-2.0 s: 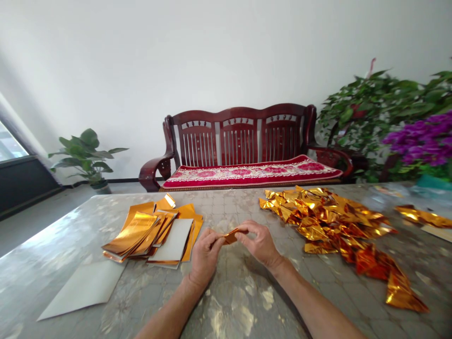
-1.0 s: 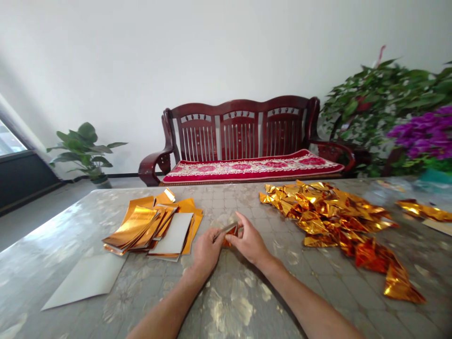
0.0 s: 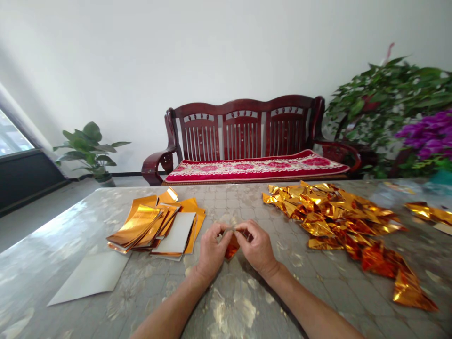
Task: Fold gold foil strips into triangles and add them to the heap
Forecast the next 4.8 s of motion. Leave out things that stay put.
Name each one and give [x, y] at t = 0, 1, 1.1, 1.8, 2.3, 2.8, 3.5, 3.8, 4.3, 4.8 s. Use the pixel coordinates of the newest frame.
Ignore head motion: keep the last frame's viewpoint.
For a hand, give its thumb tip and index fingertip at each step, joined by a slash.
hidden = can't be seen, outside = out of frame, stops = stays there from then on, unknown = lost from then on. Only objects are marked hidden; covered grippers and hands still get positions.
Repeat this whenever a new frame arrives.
folded gold foil strip: [232, 244] [232, 253] [232, 253] [229, 253] [230, 254] [232, 254] [230, 257] [227, 255] [226, 257] [236, 235]
left hand: [230, 231]/[231, 235] [230, 232]/[230, 239] [230, 231]/[230, 238] [229, 227]/[226, 238] [230, 231]/[228, 240] [232, 231]/[229, 240] [231, 232]/[229, 236] [232, 232]/[229, 238] [236, 232]/[231, 241] [225, 240]/[228, 239]
right hand: [238, 232]/[236, 233] [240, 233]/[234, 235] [240, 233]/[234, 234] [236, 240]/[230, 231] [242, 238]/[229, 235] [237, 235]/[235, 235] [234, 236]/[236, 240] [231, 238]/[234, 244] [234, 241]/[239, 248] [246, 228]/[246, 235]

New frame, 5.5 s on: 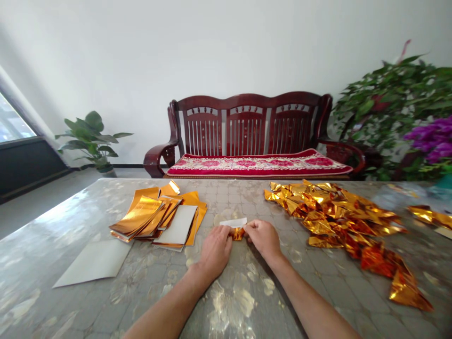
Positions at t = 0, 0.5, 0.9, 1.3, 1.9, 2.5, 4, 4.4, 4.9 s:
left hand: [229, 236]/[234, 237] [241, 241]/[237, 238] [238, 238]/[236, 239] [237, 238]/[239, 239] [232, 242]/[239, 243] [237, 242]/[240, 242] [242, 246]/[245, 233] [242, 249]/[244, 235] [238, 247]/[242, 248]
right hand: [247, 226]/[245, 231] [246, 228]/[250, 233] [250, 229]/[243, 227] [247, 232]/[243, 231] [244, 229]/[246, 230] [244, 230]/[245, 228] [253, 229]/[244, 231] [256, 231]/[241, 228] [244, 233]/[243, 228]

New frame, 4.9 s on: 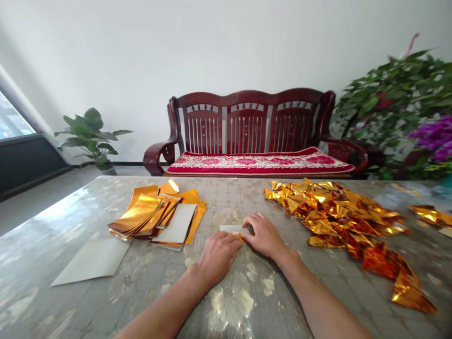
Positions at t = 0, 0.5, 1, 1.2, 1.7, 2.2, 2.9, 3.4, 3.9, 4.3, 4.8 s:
folded gold foil strip: [235, 232] [236, 235] [236, 237] [236, 240] [238, 241] [239, 238] [238, 224] [238, 221] [236, 227] [236, 228] [238, 232]
left hand: [237, 247]/[242, 248] [228, 234]/[229, 220] [227, 233]/[227, 235] [230, 236]/[227, 241] [231, 240]/[228, 232] [232, 240]/[232, 240] [226, 226]/[231, 229] [230, 228]/[235, 226] [232, 225]/[232, 217] [231, 224]/[231, 228] [231, 225]/[232, 232]
right hand: [244, 233]/[243, 228] [245, 233]/[242, 228] [244, 233]/[243, 234] [243, 236]/[242, 238] [245, 238]/[245, 234] [248, 236]/[247, 239] [239, 227]/[240, 227] [242, 224]/[237, 226] [242, 227]/[237, 230] stops

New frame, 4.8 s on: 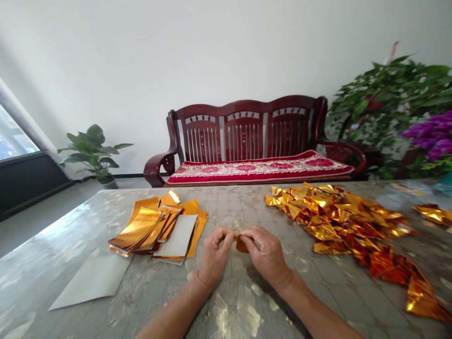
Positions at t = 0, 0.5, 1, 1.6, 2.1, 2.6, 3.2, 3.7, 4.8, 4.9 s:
folded gold foil strip: [240, 242] [240, 244] [237, 244] [235, 242] [234, 235] stops
left hand: [232, 235]/[234, 243] [238, 237]/[235, 242] [231, 239]/[232, 245] [233, 238]/[233, 245] [224, 230]/[224, 233] [219, 225]/[219, 229] [224, 226]/[223, 230] [223, 227]/[223, 231] [230, 231]/[237, 230] [231, 231]/[237, 230]
right hand: [244, 234]/[240, 239] [242, 235]/[238, 239] [241, 239]/[236, 240] [240, 240]/[238, 242] [242, 238]/[240, 224] [248, 235]/[246, 221] [248, 231]/[245, 223] [247, 231]/[244, 232] [232, 249]/[230, 248] [239, 241]/[235, 244]

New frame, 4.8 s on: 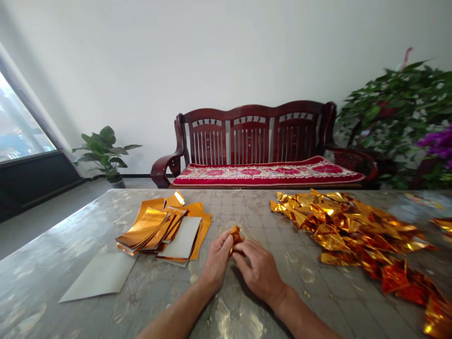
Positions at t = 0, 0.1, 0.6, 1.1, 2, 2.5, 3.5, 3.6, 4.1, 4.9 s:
folded gold foil strip: [235, 237] [236, 238] [240, 240] [236, 250] [237, 253] [239, 257] [239, 261] [238, 261] [237, 260] [241, 261]
left hand: [235, 235]/[241, 234] [235, 235]/[241, 235] [242, 251]/[242, 229] [233, 236]/[235, 242] [237, 239]/[237, 244] [239, 242]/[238, 243] [238, 242]/[238, 243] [237, 241]/[236, 242] [237, 240]/[235, 240] [238, 240]/[239, 243]
right hand: [236, 254]/[234, 253] [243, 246]/[239, 249] [245, 243]/[241, 234] [244, 245]/[237, 243] [245, 244]/[241, 246] [245, 244]/[244, 246] [244, 248]/[241, 242] [243, 252]/[241, 235] [247, 249]/[240, 231] [243, 242]/[240, 242]

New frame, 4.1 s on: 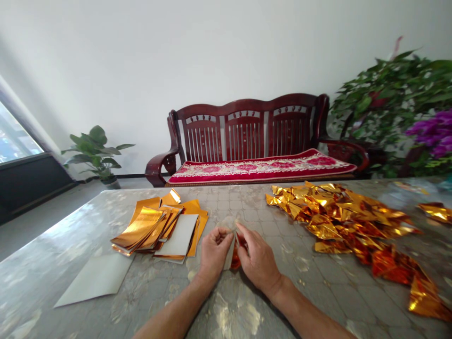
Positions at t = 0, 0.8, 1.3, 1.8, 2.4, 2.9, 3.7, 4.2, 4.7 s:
left hand: [233, 234]/[231, 235] [234, 234]/[235, 238] [234, 234]/[235, 239] [234, 233]/[232, 243] [233, 230]/[231, 239] [233, 230]/[230, 240] [234, 235]/[232, 242] [238, 236]/[234, 240] [243, 244]/[236, 236]
right hand: [243, 243]/[235, 226] [239, 237]/[236, 237] [245, 239]/[236, 236] [243, 239]/[235, 237] [237, 246]/[232, 235] [237, 244]/[231, 235] [238, 240]/[238, 245] [240, 239]/[241, 245] [239, 238]/[240, 241]

